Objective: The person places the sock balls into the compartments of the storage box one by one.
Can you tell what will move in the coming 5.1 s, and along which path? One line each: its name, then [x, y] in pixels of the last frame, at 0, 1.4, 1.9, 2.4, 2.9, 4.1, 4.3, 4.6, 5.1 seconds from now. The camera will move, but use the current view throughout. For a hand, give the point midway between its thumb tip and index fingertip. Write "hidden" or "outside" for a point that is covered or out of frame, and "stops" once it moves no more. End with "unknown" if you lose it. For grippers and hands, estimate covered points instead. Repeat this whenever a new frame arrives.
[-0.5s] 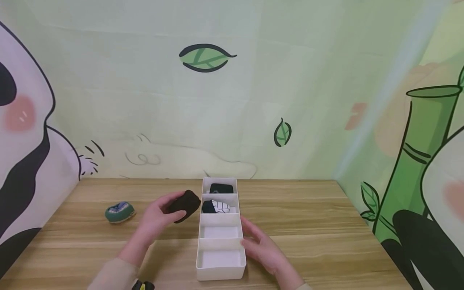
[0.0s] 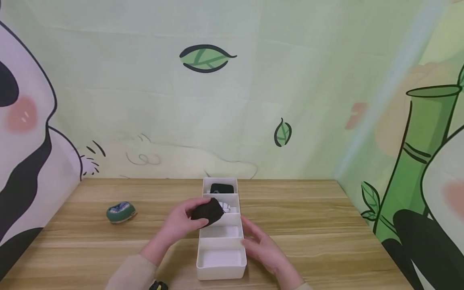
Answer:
dark brown sock ball: [207, 212] [222, 223] [224, 228] stops
left hand: [209, 205] [224, 213] [221, 205] [205, 198] [183, 191] [134, 178] [128, 178] [122, 180] [121, 185]

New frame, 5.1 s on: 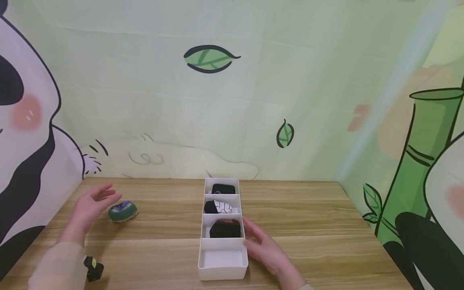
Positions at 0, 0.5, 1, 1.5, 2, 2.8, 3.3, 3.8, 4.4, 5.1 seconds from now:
teal green sock ball: [123, 212] [123, 212] [123, 212] [123, 212] [124, 215] [126, 220] [130, 220] [141, 220] [159, 215] [192, 224]
left hand: [123, 184] [123, 190] [124, 194] [126, 198] [132, 203] [135, 209] [138, 210] [150, 210] [167, 205] [197, 214]

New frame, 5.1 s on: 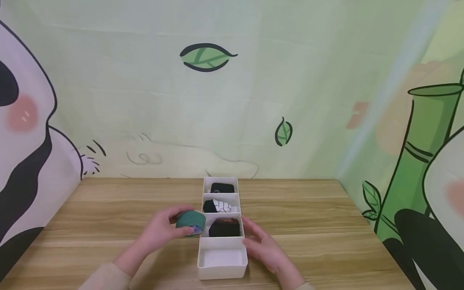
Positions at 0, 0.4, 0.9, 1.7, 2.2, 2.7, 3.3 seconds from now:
teal green sock ball: [191, 223] [205, 233] [213, 240] [224, 249] [224, 252] [222, 255] [220, 256]
left hand: [195, 213] [210, 223] [217, 231] [228, 238] [229, 241] [228, 240] [215, 231]

